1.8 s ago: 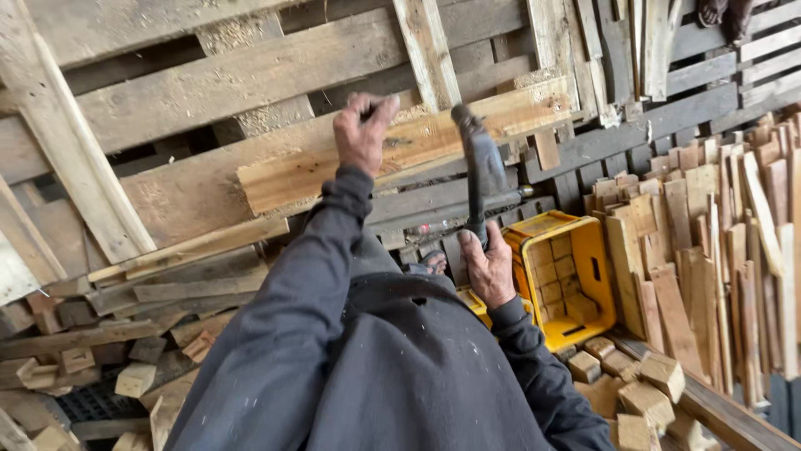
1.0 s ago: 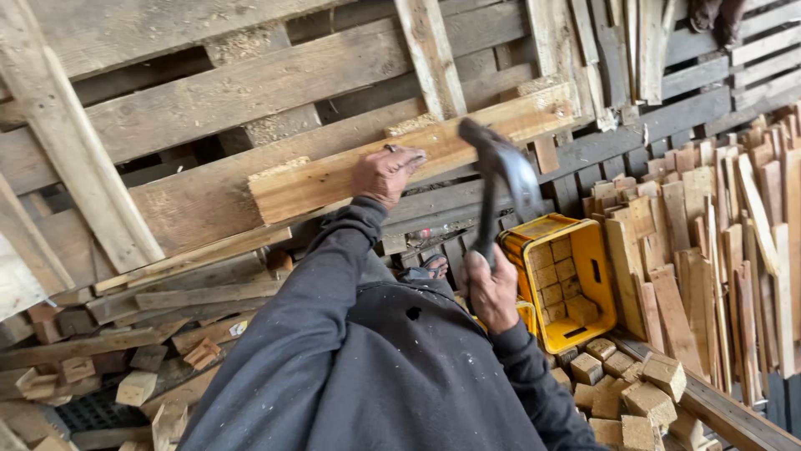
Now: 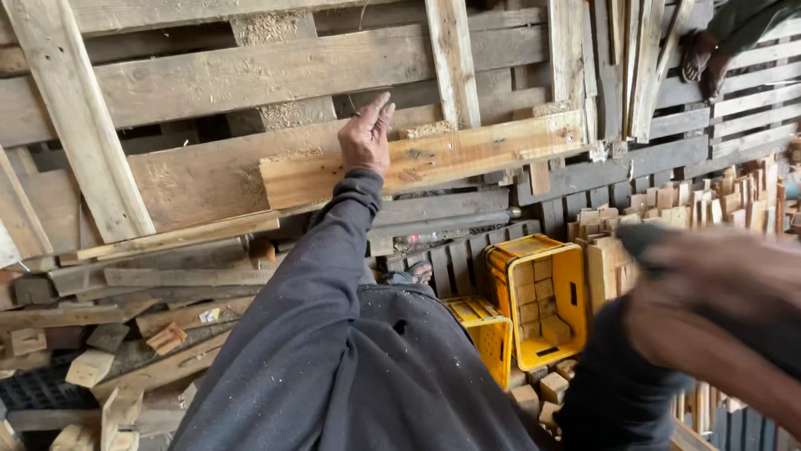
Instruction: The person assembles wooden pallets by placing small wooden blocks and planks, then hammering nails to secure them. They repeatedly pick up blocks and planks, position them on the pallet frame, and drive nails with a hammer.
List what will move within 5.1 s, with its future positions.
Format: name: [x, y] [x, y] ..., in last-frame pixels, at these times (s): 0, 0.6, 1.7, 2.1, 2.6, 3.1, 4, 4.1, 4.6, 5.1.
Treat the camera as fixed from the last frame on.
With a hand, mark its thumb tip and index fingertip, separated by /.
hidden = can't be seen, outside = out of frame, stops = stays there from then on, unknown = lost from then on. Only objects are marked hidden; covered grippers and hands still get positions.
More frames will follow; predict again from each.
claw hammer with black grip: [738, 313] [601, 290] [391, 78] [407, 104] [407, 104] [407, 104] [407, 104] [407, 104] [395, 84] [392, 142]
handful of nails: hidden hidden [247, 191] [255, 192] [265, 193] [263, 196] [261, 201] [265, 208] [284, 244] [283, 180]
left hand: [391, 105]/[387, 89] [384, 94]/[380, 93] [281, 178]/[275, 178] [281, 181]/[273, 182] [278, 188]/[264, 181] [292, 206]/[259, 163] [278, 201]/[255, 174] [249, 204]/[251, 193] [262, 214]/[275, 204] [291, 173]/[294, 172]
right hand: [722, 305]/[728, 291] [494, 260]/[495, 248] [416, 132]/[428, 107] [345, 238]/[341, 211] [305, 201]/[300, 150] [300, 207]/[301, 153] [309, 217]/[316, 158] [333, 243]/[329, 200] [425, 140]/[440, 113] [409, 206]/[416, 202]

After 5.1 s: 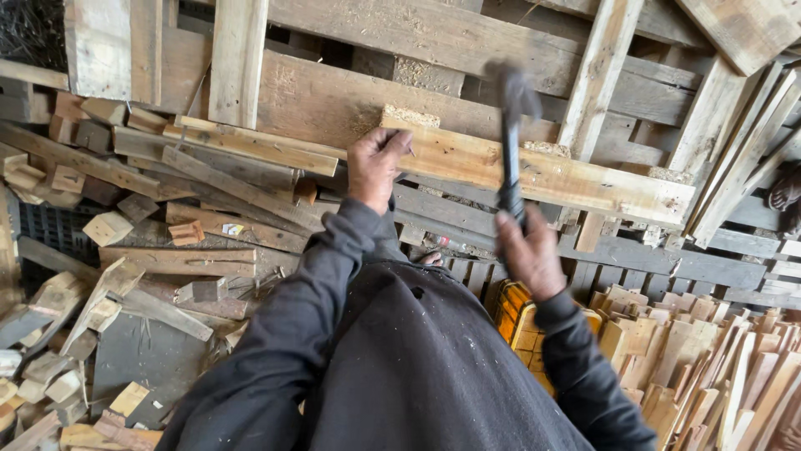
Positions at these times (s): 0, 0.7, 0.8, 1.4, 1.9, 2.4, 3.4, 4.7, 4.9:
claw hammer with black grip: [511, 150] [502, 185] [492, 186] [495, 187] [574, 232] [629, 246] [485, 186] [639, 212] [504, 208]
light wooden plank: [536, 174] [536, 174] [536, 174] [523, 166] [521, 166] [525, 163] [537, 170] stops
handful of nails: [394, 142] [413, 135] [414, 134] hidden hidden hidden [370, 158] hidden hidden
left hand: [405, 138]/[406, 139] [431, 134]/[428, 132] [435, 136]/[430, 132] [367, 80]/[350, 76] [362, 84]/[364, 98] [358, 79]/[358, 92] [357, 132]/[371, 133] [393, 153]/[372, 99] [385, 173]/[383, 85]
right hand: [500, 216]/[504, 216] [481, 253]/[484, 255] [477, 247]/[483, 250] [494, 242]/[499, 237] [522, 247]/[524, 235] [537, 233]/[543, 229] [468, 240]/[479, 241] [533, 295]/[518, 258] [459, 246]/[472, 246]

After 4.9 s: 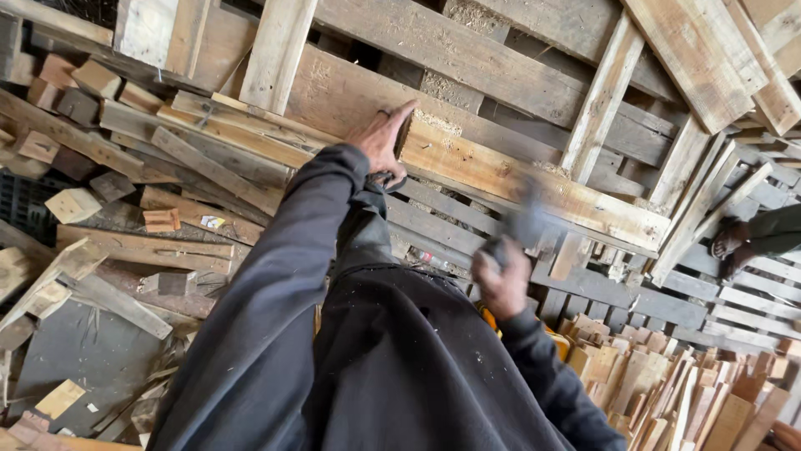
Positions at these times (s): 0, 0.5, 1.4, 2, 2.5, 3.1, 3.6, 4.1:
claw hammer with black grip: [518, 215] [463, 204] [445, 185] outside [482, 0] [482, 0] [482, 0] hidden
light wooden plank: [533, 189] [533, 190] [533, 183] [544, 184] [537, 210] [572, 221] [638, 344] [429, 381]
small wooden block: [437, 124] [437, 124] [437, 124] [437, 124] [412, 160] [425, 127] [504, 273] [403, 281]
left hand: [397, 178]/[406, 98] [398, 170]/[415, 103] [405, 180]/[409, 108] outside [494, 229]/[501, 191] [546, 206]/[508, 188] [599, 313]/[618, 299] [381, 236]/[397, 229]
right hand: [472, 247]/[480, 249] [473, 241]/[474, 243] [454, 228]/[457, 239] [489, 33]/[509, 17] [565, 250]/[588, 249] [499, 233]/[473, 230] [582, 334]/[578, 316] [429, 394]/[431, 377]

